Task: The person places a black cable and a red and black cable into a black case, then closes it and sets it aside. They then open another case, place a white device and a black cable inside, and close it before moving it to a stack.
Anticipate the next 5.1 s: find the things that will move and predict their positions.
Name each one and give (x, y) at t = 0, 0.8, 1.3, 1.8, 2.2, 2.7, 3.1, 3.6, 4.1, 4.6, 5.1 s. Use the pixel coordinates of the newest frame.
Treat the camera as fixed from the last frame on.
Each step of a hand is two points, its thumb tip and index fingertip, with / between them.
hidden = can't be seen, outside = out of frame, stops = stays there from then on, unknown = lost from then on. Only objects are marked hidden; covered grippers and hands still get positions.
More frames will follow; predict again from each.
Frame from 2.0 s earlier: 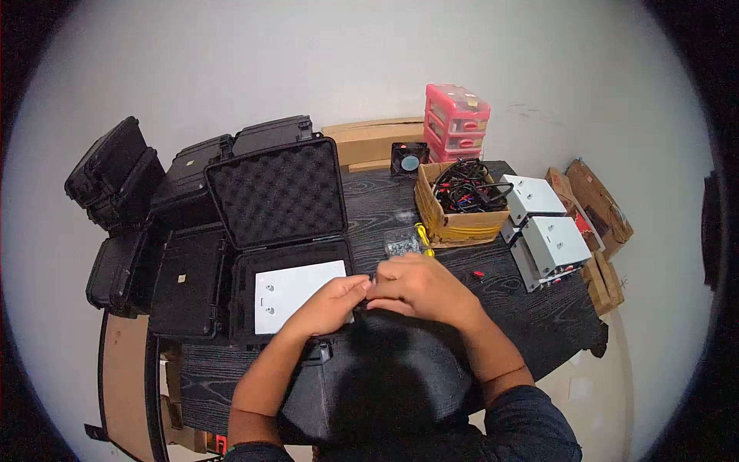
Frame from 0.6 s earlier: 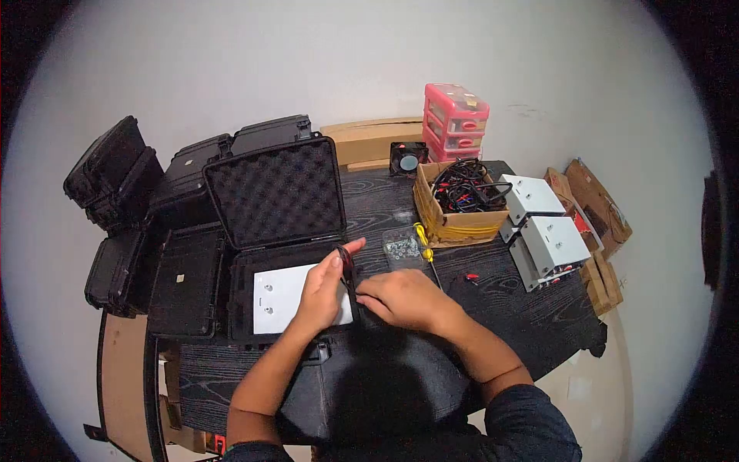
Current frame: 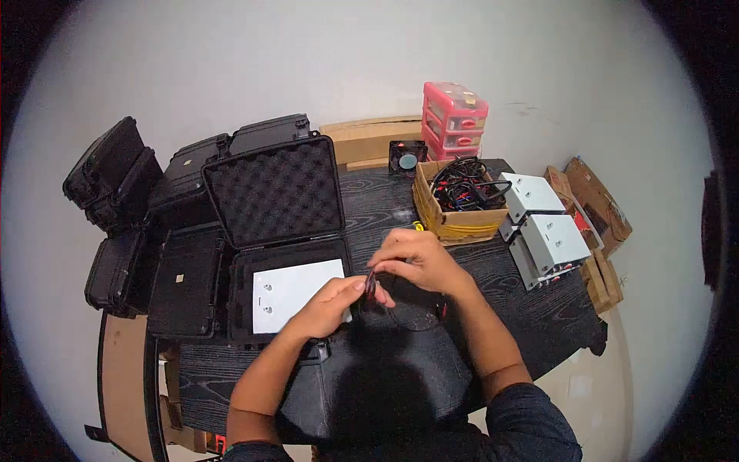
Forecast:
thin red and black cable with clips: (372, 284) (339, 261) (371, 290) (359, 288) (319, 254) (348, 272) (349, 266) (357, 287) (358, 274) (353, 276) (351, 274)
left hand: (366, 281)/(383, 302) (321, 247)/(345, 242) (369, 282)/(369, 296) (346, 269)/(362, 293) (292, 242)/(317, 236) (346, 259)/(358, 260) (355, 281)/(366, 282) (352, 286)/(359, 300) (363, 278)/(371, 282) (349, 278)/(359, 283) (349, 274)/(355, 277)
right hand: (380, 268)/(375, 261) (357, 295)/(352, 299) (377, 291)/(385, 289) (365, 270)/(358, 268) (351, 267)/(349, 270) (357, 279)/(356, 295) (375, 263)/(356, 248) (372, 286)/(353, 268) (372, 279)/(355, 260) (367, 279)/(352, 261) (365, 275)/(351, 259)

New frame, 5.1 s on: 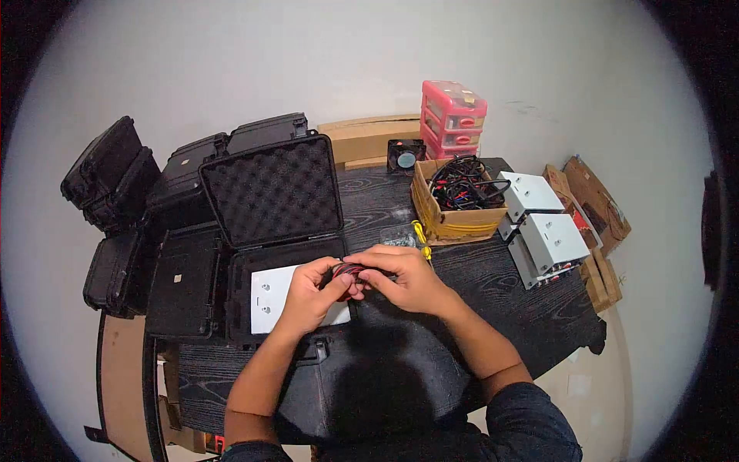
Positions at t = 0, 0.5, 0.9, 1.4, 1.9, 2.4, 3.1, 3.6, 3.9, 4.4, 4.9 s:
thin red and black cable with clips: (349, 274) (349, 272) (264, 286) (228, 303) (231, 310) (233, 313) (237, 315) (240, 304) hidden hidden hidden
left hand: (347, 274)/(353, 277) (345, 269)/(345, 256) (266, 297)/(260, 289) (230, 311)/(220, 309) (234, 318)/(220, 302) (234, 330)/(229, 305) (233, 323)/(234, 303) (243, 305)/(236, 301) (242, 299)/(236, 303) (238, 306)/(243, 287) (244, 313)/(235, 275)
right hand: (363, 275)/(349, 259) (363, 270)/(350, 252) (284, 277)/(255, 252) (236, 294)/(221, 289) (239, 302)/(228, 297) (242, 306)/(234, 301) (242, 303)/(237, 300) (248, 304)/(242, 304) (254, 282)/(247, 279) (390, 214)/(387, 207) (460, 200)/(469, 184)

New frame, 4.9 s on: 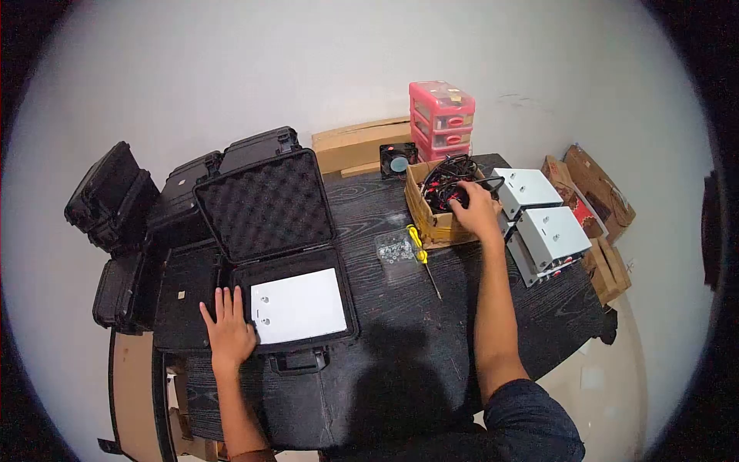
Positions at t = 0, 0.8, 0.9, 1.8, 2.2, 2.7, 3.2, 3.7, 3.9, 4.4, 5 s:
long black coiled cable: (457, 196) (457, 196) (456, 196) (442, 184) (371, 287) (359, 254) (326, 274) (324, 274) (320, 289) (315, 279) (342, 296)
left hand: (245, 325)/(234, 289) (397, 332)/(396, 305) (394, 332)/(392, 306) (391, 327)/(389, 290) (381, 312)/(374, 272) (366, 300)/(358, 268) (319, 276)/(340, 261) (305, 282)/(326, 293) (291, 287)/(320, 288) (324, 290)/(324, 252) (331, 289)/(358, 299)
right hand: (452, 201)/(460, 185) (450, 202)/(458, 188) (456, 197)/(459, 186) (440, 194)/(450, 192) (372, 290)/(380, 275) (371, 241)/(369, 245) (343, 315)/(327, 290) (356, 275)/(353, 261) (365, 290)/(363, 280) (343, 321)/(347, 311) (341, 303)/(344, 288)

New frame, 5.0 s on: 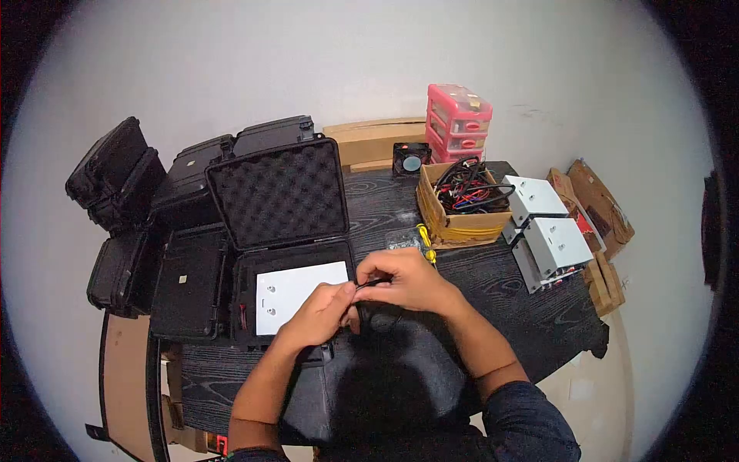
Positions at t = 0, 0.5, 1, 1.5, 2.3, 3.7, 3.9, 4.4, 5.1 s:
long black coiled cable: (360, 289) (332, 288) (314, 275) (349, 295) (337, 294) (338, 279) (336, 280) (325, 272) (295, 264)
left hand: (350, 282)/(373, 294) (308, 262)/(344, 282) (305, 256)/(323, 240) (343, 280)/(363, 317) (304, 267)/(339, 304) (347, 302)/(361, 290) (335, 288)/(350, 301) (304, 261)/(332, 270) (311, 261)/(309, 253)
right hand: (360, 296)/(364, 281) (344, 265)/(333, 254) (354, 317)/(341, 307) (366, 283)/(364, 275) (352, 272)/(346, 268) (355, 251)/(350, 254) (352, 251)/(344, 253) (350, 276)/(338, 255) (359, 304)/(349, 299)

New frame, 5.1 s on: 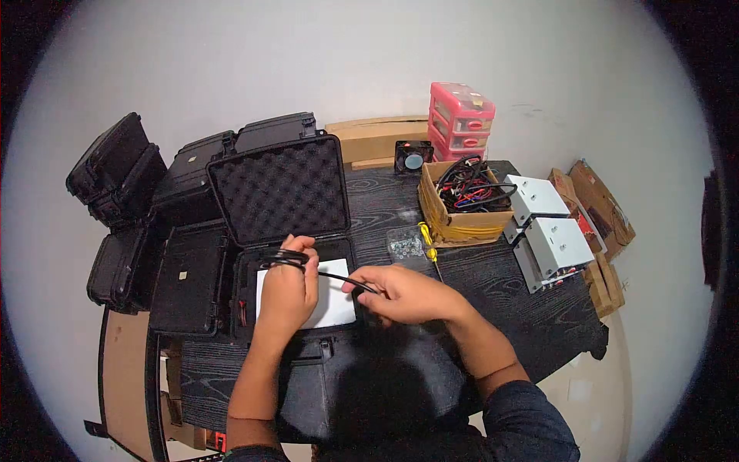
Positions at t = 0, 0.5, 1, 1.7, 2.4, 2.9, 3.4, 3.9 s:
long black coiled cable: (296, 261) (345, 289) (309, 283) (307, 265) (319, 277) (306, 249) (233, 259) (236, 259)
left hand: (312, 258)/(310, 250) (344, 285)/(354, 321) (284, 249)/(322, 246) (317, 251)/(328, 240) (272, 256)/(297, 305) (297, 259)/(299, 253) (231, 274)/(219, 267) (238, 275)/(225, 259)
right hand: (360, 302)/(349, 296) (368, 267)/(359, 257) (346, 272)/(342, 272) (346, 299)/(345, 290) (354, 274)/(327, 262) (326, 240)/(316, 229) (239, 246)/(230, 241) (246, 256)/(237, 245)

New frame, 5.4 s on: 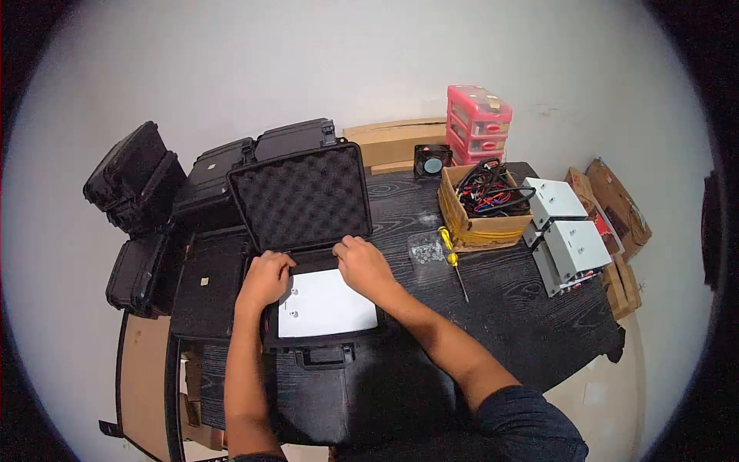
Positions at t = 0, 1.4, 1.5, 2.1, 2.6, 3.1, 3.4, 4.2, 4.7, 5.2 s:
short thick black cable with connector and red lead: hidden hidden hidden hidden (481, 175) (477, 174) (461, 180) (366, 290) (328, 268) (300, 257)
left hand: (285, 267)/(290, 265) (286, 262)/(279, 262) (291, 263)/(284, 261) (314, 284)/(296, 266) (313, 280)/(297, 264) (314, 282)/(298, 262) (337, 274)/(333, 254) (356, 293)/(366, 274) (321, 273)/(324, 259) (282, 266)/(288, 255)
right hand: (343, 260)/(338, 255) (339, 272)/(337, 262) (337, 270)/(335, 259) (452, 179)/(441, 167) (494, 179)/(495, 171) (496, 179)/(500, 165) (475, 198)/(475, 173) (399, 303)/(387, 273) (348, 272)/(337, 258) (319, 256)/(314, 252)

